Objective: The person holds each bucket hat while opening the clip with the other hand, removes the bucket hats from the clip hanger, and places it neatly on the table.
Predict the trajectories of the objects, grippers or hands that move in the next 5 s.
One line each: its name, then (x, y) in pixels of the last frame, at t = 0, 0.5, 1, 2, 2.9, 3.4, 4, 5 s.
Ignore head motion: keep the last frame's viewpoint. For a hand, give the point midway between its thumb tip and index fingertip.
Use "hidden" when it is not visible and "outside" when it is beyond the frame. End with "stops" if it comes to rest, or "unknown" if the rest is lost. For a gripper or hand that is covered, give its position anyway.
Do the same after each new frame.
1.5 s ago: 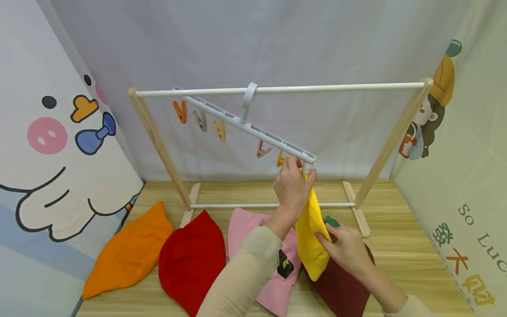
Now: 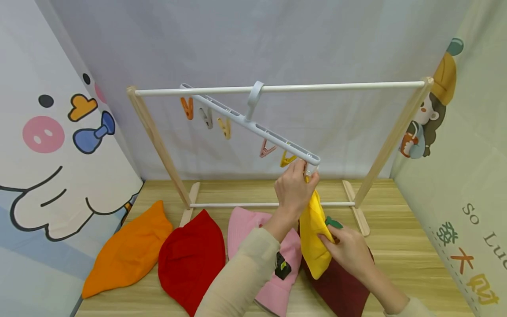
yellow bucket hat: (314, 232) (319, 232) (321, 230) (324, 233) (328, 246) (338, 238) (352, 231) (382, 226)
left hand: (304, 169) (303, 170) (302, 169) (302, 168) (303, 168) (306, 169) (311, 168) (315, 164)
right hand: (315, 233) (317, 230) (321, 230) (324, 231) (330, 231) (342, 226) (359, 223) (393, 221)

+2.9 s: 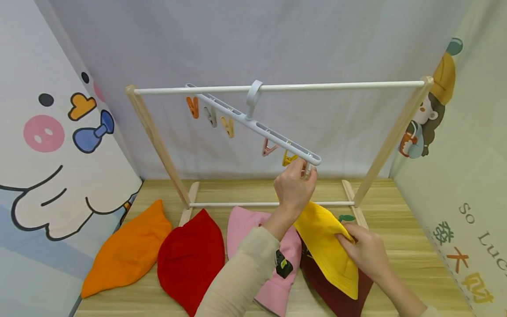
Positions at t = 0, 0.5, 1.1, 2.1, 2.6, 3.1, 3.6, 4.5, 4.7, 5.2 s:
yellow bucket hat: (327, 245) (337, 237) (351, 230) (381, 225) (394, 228) (407, 235) (418, 237) (440, 235) (441, 236) (447, 239)
left hand: (303, 168) (305, 169) (310, 167) (315, 164) stops
right hand: (330, 230) (341, 225) (358, 222) (392, 220) (405, 223) (418, 227) (428, 229) (449, 227) (452, 227) (460, 224)

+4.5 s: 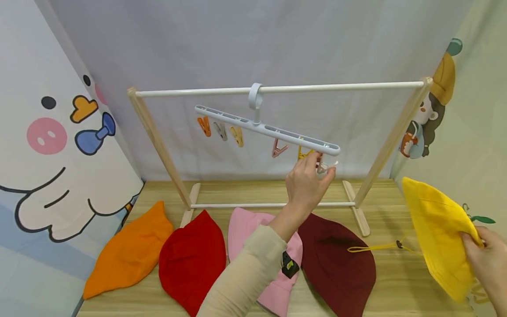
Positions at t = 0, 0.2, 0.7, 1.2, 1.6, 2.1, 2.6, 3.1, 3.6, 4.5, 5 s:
yellow bucket hat: (441, 235) (443, 236) (448, 239) (457, 235) (448, 238) (435, 241) (425, 243) (411, 238) (401, 232) (411, 250) (413, 252)
left hand: (320, 162) (319, 162) (317, 162) (315, 163) (312, 166) (308, 172) (303, 178) (289, 185) (277, 192) (253, 203) (238, 207)
right hand: (450, 227) (454, 227) (461, 224) (470, 218) (460, 226) (446, 228) (436, 232) (413, 236) (401, 243) (385, 256) (384, 262)

